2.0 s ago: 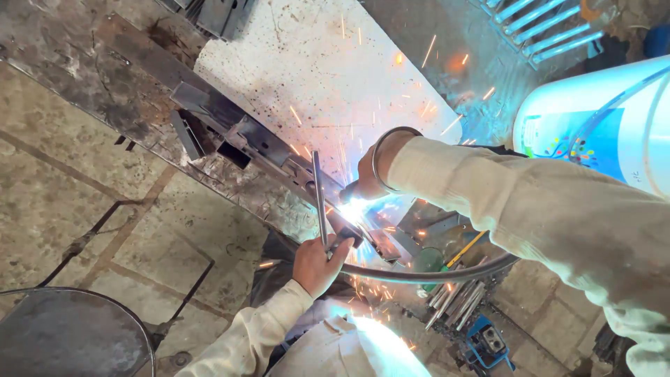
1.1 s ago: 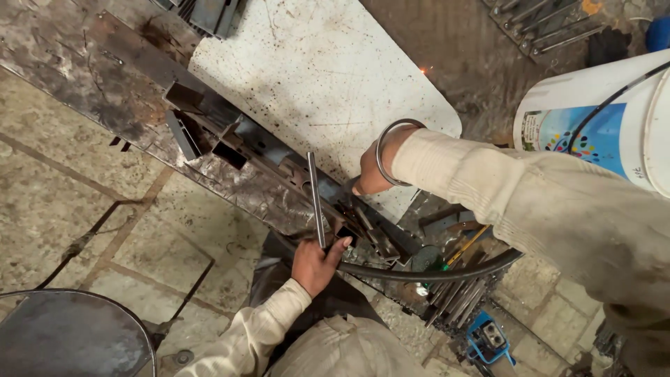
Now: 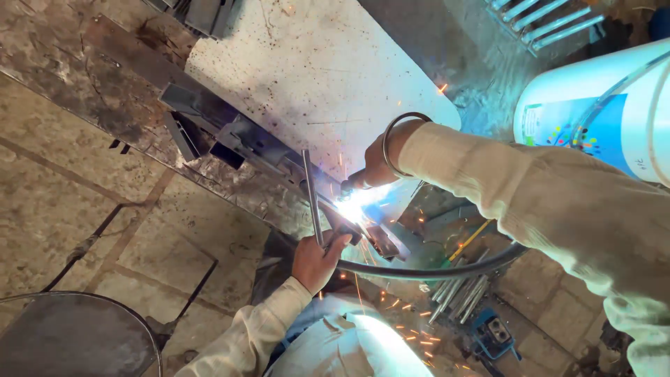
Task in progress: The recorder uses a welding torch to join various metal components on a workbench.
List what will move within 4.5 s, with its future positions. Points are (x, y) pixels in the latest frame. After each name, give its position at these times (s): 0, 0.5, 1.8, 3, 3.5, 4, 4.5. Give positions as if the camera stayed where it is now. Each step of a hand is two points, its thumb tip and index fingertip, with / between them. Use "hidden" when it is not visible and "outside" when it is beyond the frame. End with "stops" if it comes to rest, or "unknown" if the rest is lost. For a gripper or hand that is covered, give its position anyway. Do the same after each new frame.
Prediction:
black welding torch with cable: (359, 180) (370, 176) (405, 171) (432, 171) (440, 177) (441, 182) (426, 186)
left hand: (348, 238)/(341, 244) (348, 239)/(342, 243) (347, 239)/(337, 239) (350, 239)/(343, 243) (348, 239)/(344, 238) (334, 245)/(332, 243) (300, 260)/(300, 253)
right hand: (352, 186)/(388, 175) (357, 181)/(400, 174) (392, 173)/(432, 178) (417, 168)/(449, 180) (428, 172)/(452, 190) (435, 177)/(451, 197) (438, 182)/(455, 200)

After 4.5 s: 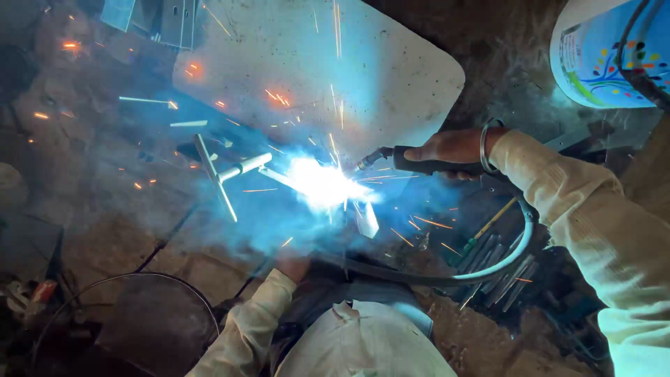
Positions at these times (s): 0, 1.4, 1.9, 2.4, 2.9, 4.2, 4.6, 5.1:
black welding torch with cable: (421, 161) (425, 179) (425, 187) (427, 194) (425, 197) (422, 208) (420, 211) (420, 214)
left hand: (310, 247)/(310, 240) (332, 241)/(329, 246) (334, 248)/(331, 244) (336, 254)/(335, 257) (335, 258)/(332, 261) (330, 266)/(328, 266) (330, 271)/(330, 270) (333, 274)/(329, 271)
right hand: (408, 156)/(435, 174) (419, 178)/(442, 197) (421, 186)/(438, 204) (423, 196)/(433, 211) (422, 200)/(423, 210) (421, 214)/(430, 225) stops

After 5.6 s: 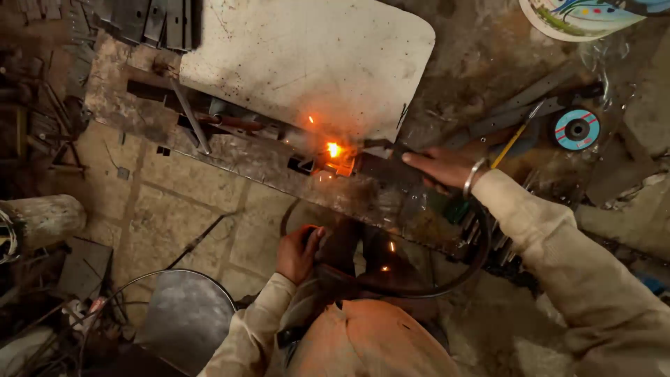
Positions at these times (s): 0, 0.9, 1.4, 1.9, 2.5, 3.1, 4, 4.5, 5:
black welding torch with cable: (410, 156) (426, 266) (366, 245) (347, 233) stops
left hand: (320, 228)/(320, 233) (302, 224)/(298, 221) (327, 210)/(315, 194) (334, 211)/(316, 193) (338, 216)/(317, 193) (337, 218)/(318, 199) (334, 222)/(323, 203) (335, 222)/(320, 213) (336, 220)/(314, 198)
right hand: (406, 161)/(420, 175) (446, 273)/(420, 252) (362, 256)/(354, 259) (343, 236)/(343, 226) (345, 225)/(345, 224) (343, 226)/(340, 229) stops

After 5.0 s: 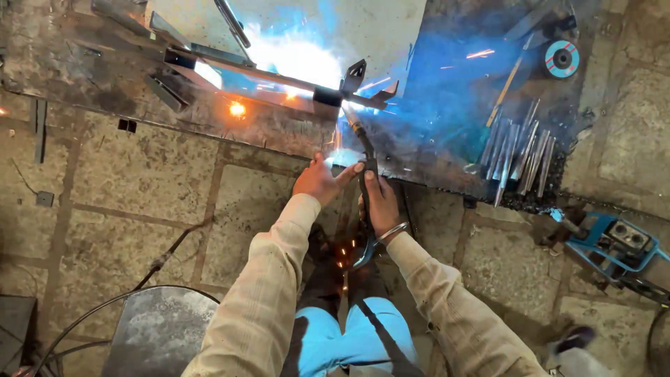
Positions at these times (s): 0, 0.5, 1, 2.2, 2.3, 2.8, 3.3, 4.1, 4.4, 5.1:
black welding torch with cable: (371, 178) (370, 178) (369, 177) (535, 204) (548, 188) outside outside outside stops
short steel rod: hidden hidden hidden hidden hidden hidden hidden hidden (507, 156) (513, 105)
left hand: (359, 169)/(321, 159) (362, 168)/(324, 153) (361, 169)/(326, 159) (287, 239)/(278, 219) (315, 250)/(306, 215) (251, 106)/(257, 108) outside (51, 25)/(35, 23) (44, 62)/(31, 65) outside
right hand: (371, 173)/(362, 186) (370, 175)/(361, 187) (372, 175)/(363, 190) (609, 213)/(531, 196) (638, 200)/(549, 182) outside (389, 98)/(384, 83) (492, 183)/(488, 186) (489, 167)/(506, 175) (496, 131)/(507, 125)

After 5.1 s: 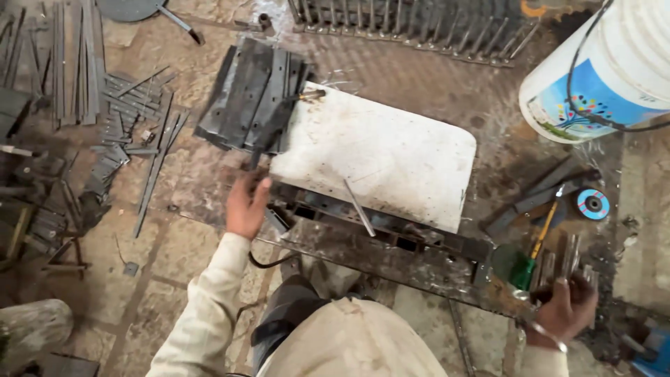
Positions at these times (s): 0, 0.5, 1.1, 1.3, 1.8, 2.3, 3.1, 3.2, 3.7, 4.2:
short steel rod: (568, 262) (296, 195) (307, 197) (307, 199) (310, 201) (309, 206) (302, 208) (301, 209) hidden hidden
short dark metal channel piece: (277, 221) (277, 221) (277, 221) (277, 221) (277, 221) (286, 218) (280, 219) (289, 221) (287, 201) (289, 197)
left hand: (263, 182)/(253, 171) (283, 179)/(293, 171) (301, 204)/(310, 200) (302, 207)/(310, 198) (303, 210)/(310, 198) (297, 212)/(309, 202) (297, 208)/(304, 203) (296, 206)/(304, 204) (297, 214)/(304, 205) (289, 214)/(301, 207)
right hand: (557, 281)/(565, 277) (302, 208)/(314, 210) (293, 201)/(310, 197) (277, 239)/(295, 235) (254, 244)/(266, 244) (269, 223)/(277, 223) (278, 223)/(294, 224) (287, 224)/(302, 226) (283, 217)/(293, 200) (288, 218)/(292, 199)

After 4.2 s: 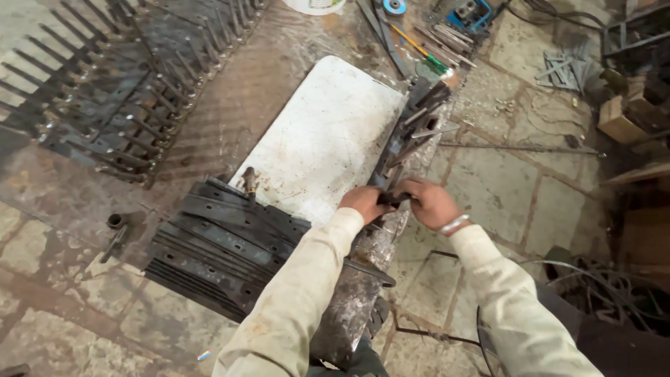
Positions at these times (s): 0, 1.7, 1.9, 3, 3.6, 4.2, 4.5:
black welding torch with cable: (272, 224) (272, 224) (366, 305) (423, 330) (384, 299) (386, 282) (389, 281)
short dark metal channel piece: (394, 198) (379, 189) (381, 203) (398, 208) stops
left hand: (394, 210)/(382, 203) (385, 203)/(369, 194) (375, 212)/(364, 198) (397, 226)/(374, 216) (392, 226)/(378, 210) stops

